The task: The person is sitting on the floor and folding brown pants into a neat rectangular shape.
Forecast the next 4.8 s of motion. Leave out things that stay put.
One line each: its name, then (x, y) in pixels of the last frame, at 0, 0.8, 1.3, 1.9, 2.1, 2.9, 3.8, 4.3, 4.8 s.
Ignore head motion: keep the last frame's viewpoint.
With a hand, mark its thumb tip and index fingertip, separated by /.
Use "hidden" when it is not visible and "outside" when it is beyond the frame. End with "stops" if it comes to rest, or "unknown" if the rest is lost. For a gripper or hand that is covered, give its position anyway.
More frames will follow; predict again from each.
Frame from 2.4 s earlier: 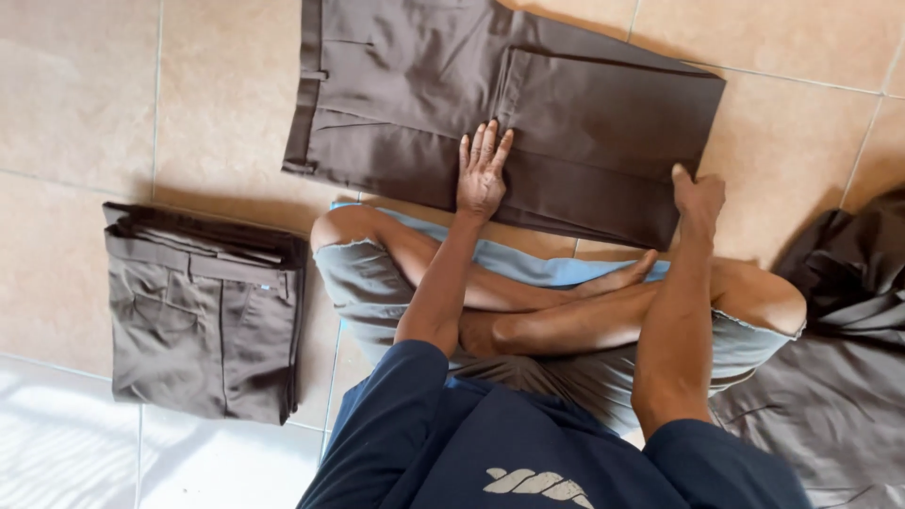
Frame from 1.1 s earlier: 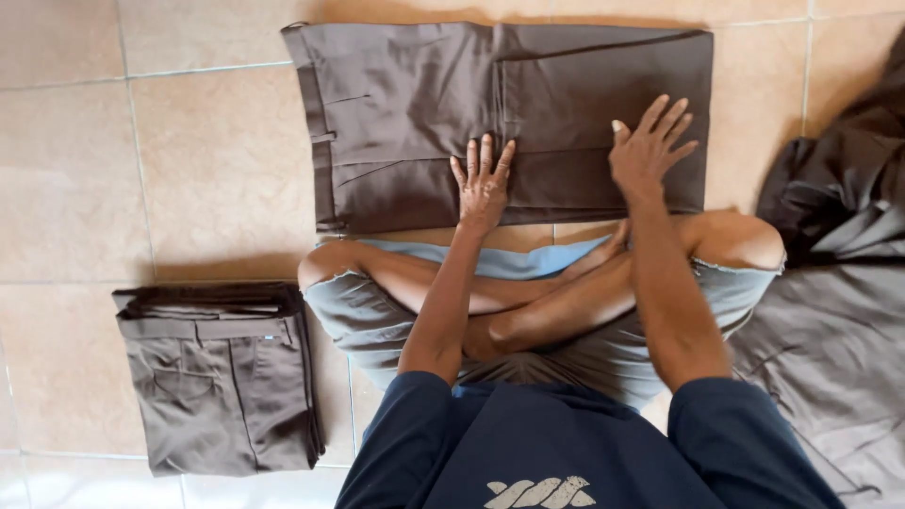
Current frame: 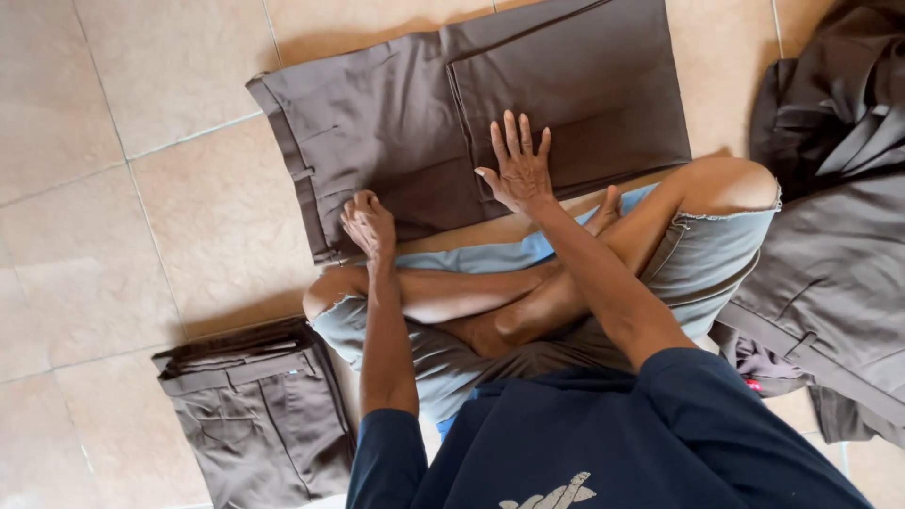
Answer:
brown pants: (474, 127) (469, 128) (459, 132) (456, 131) (447, 134) (384, 151) (411, 138) (388, 142) (418, 114)
left hand: (377, 196)/(375, 194) (356, 202)/(346, 199) (458, 173)/(455, 148) (463, 162)/(466, 162) (472, 174)/(476, 159) (442, 198)/(457, 190) (350, 182)/(329, 194) (338, 155)/(332, 144) (456, 149)/(454, 151)
right hand: (478, 164)/(494, 120) (474, 163)/(490, 122) (524, 131)/(525, 111) (655, 32)/(660, 22) outside (467, 146)/(497, 130) (497, 121)/(513, 119) (442, 124)/(460, 99) (531, 109)/(490, 107)

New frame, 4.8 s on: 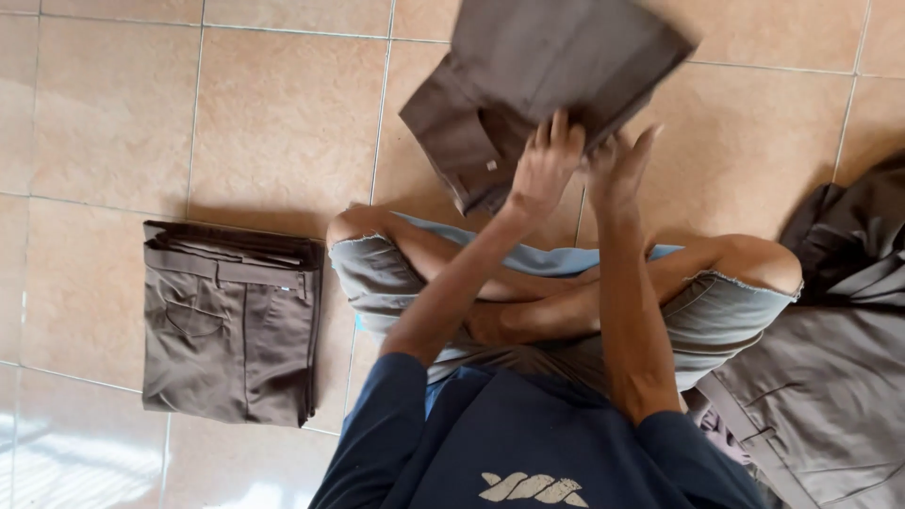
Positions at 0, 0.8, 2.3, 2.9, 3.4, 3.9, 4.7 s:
brown pants: (544, 85) (539, 80) (539, 99) (546, 113) (547, 131) (546, 141) (248, 284)
left hand: (563, 135)/(564, 136) (467, 129)/(455, 131) (430, 98)/(427, 87) (471, 164)/(443, 150) (493, 182)/(467, 173) (493, 183)/(471, 177) (217, 291)/(192, 281)
right hand: (653, 123)/(605, 107) (581, 147)/(598, 152) (591, 138)/(623, 106) (647, 125)/(671, 104) (644, 130)/(662, 136) (635, 138)/(647, 140) (402, 79)/(397, 68)

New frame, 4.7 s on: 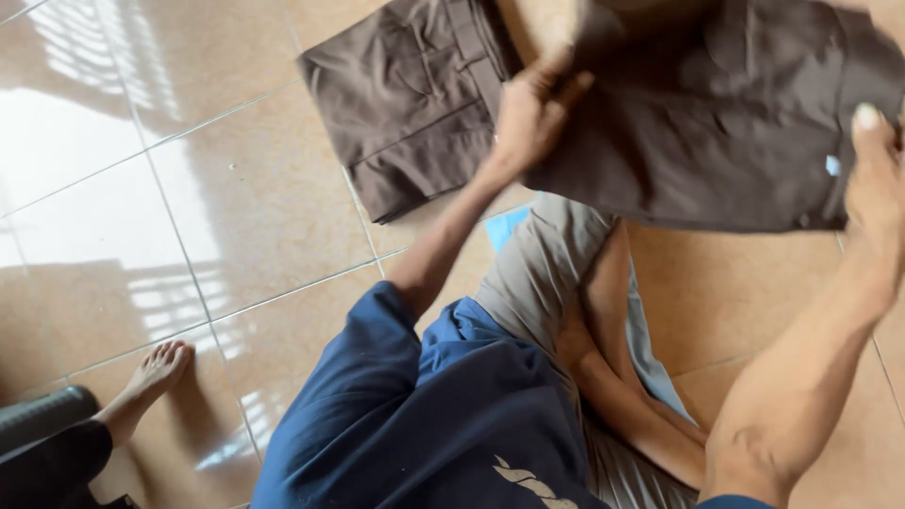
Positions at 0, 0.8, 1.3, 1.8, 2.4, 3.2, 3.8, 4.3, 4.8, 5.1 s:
brown pants: (714, 120) (423, 102) (477, 174) stops
brown pants: outside outside outside outside outside outside (811, 398) outside (874, 403) (783, 335)
left hand: (582, 85)/(575, 56) (377, 141)/(363, 142) (481, 89)/(423, 66) outside outside outside (706, 327)/(705, 286) (865, 253)/outside outside (715, 351)/(751, 295)
right hand: (871, 122)/(869, 109) (521, 122)/(536, 97) (675, 143)/(729, 125) outside outside outside (746, 396)/(826, 410) (858, 381)/(877, 380) (748, 349)/(738, 329) (752, 369)/(765, 381)

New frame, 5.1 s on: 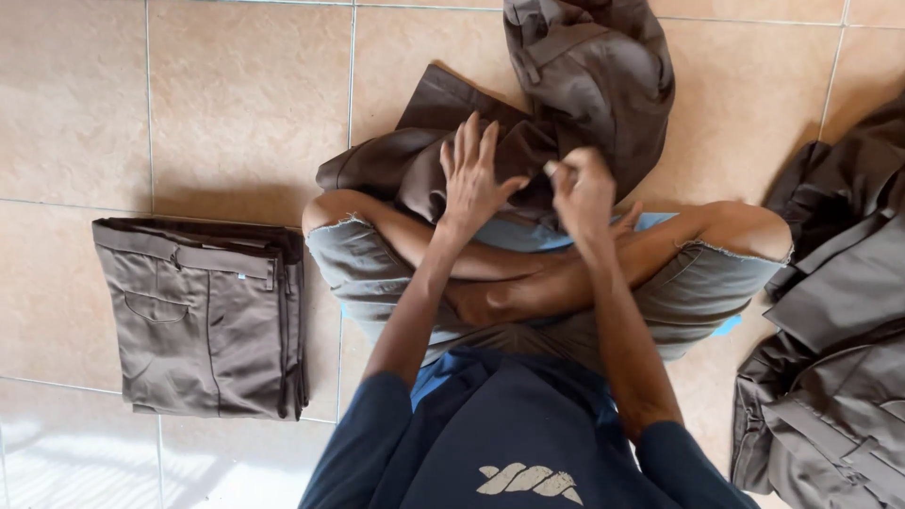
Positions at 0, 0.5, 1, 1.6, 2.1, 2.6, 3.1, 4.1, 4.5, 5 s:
brown pants: (530, 127) (486, 119) (492, 128) (486, 102) (489, 121) (497, 120) (486, 140) (453, 142) (461, 125) (457, 127)
left hand: (527, 182)/(492, 124) (360, 108)/(348, 71) (505, 194)/(466, 156) (416, 133)/(379, 88) (473, 182)/(463, 156) (477, 132)/(464, 112) (486, 157)/(468, 150) (519, 142)/(524, 117) (361, 50)/(371, 84) (553, 123)/(558, 91)
right hand: (549, 168)/(566, 164) (536, 162)/(550, 168) (632, 117)/(675, 102) (599, 128)/(596, 135) (605, 114)/(594, 115) (597, 139)/(613, 128) (599, 136)/(622, 123) (575, 163)/(581, 130) (530, 214)/(558, 180) (575, 171)/(588, 169)

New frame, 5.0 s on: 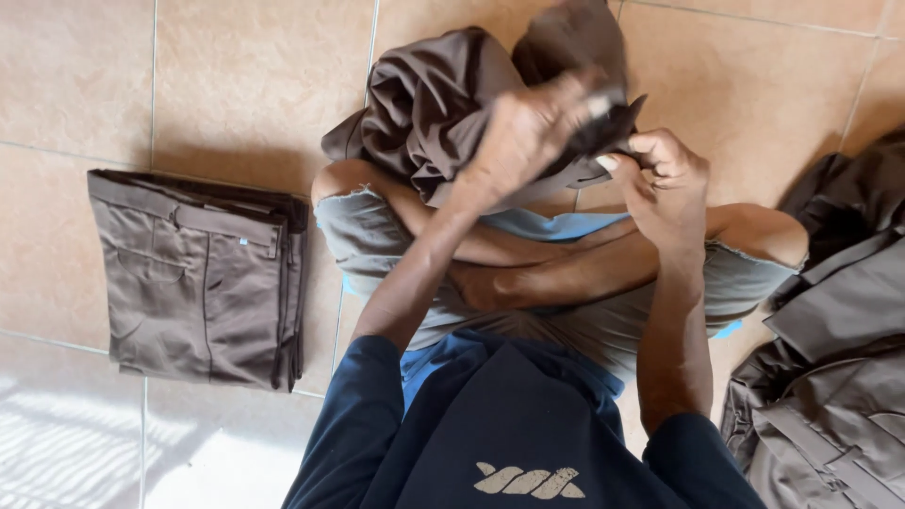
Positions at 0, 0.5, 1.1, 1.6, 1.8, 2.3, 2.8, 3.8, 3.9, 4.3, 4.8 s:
brown pants: (481, 106) (481, 126) (503, 127) (612, 49) (586, 42) (595, 59) (593, 62) (584, 61) (588, 57) (586, 63) (581, 76)
left hand: (596, 107)/(605, 72) (584, 128)/(605, 122) (703, 150)/(714, 132) outside (385, 74)/(380, 80) (391, 88)/(385, 90) (384, 66)/(373, 70) (353, 88)/(350, 92) (355, 91)/(354, 95) (360, 94)/(355, 95) (349, 93)/(346, 98)
right hand: (610, 160)/(624, 159) (615, 152)/(626, 130) (402, 167)/(435, 107) (661, 125)/(669, 125) (658, 142)/(663, 129) (624, 103)/(624, 81) (570, 121)/(584, 106) (603, 114)/(608, 114) (586, 117)/(598, 120) (631, 92)/(624, 91) (610, 109)/(609, 118)

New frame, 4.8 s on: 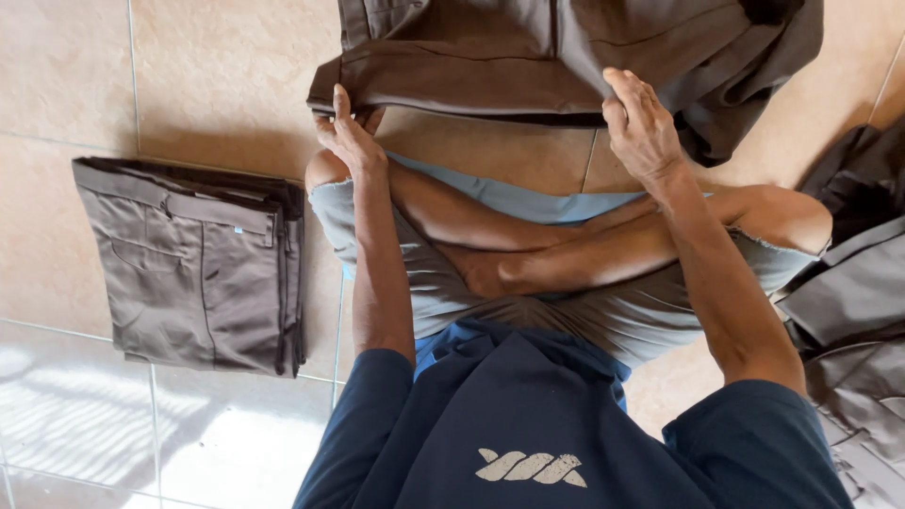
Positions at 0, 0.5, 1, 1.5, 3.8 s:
brown pants: (580, 59) (565, 67) (571, 56) (562, 58) (509, 99)
left hand: (335, 89)/(333, 93) (330, 89)/(330, 91) (333, 88)/(334, 88) (455, 106)/(418, 71) (357, 115)/(359, 80)
right hand: (611, 93)/(611, 104) (598, 118)/(602, 132) (633, 108)/(634, 106) (593, 94)/(596, 104) (713, 79)/(738, 83)

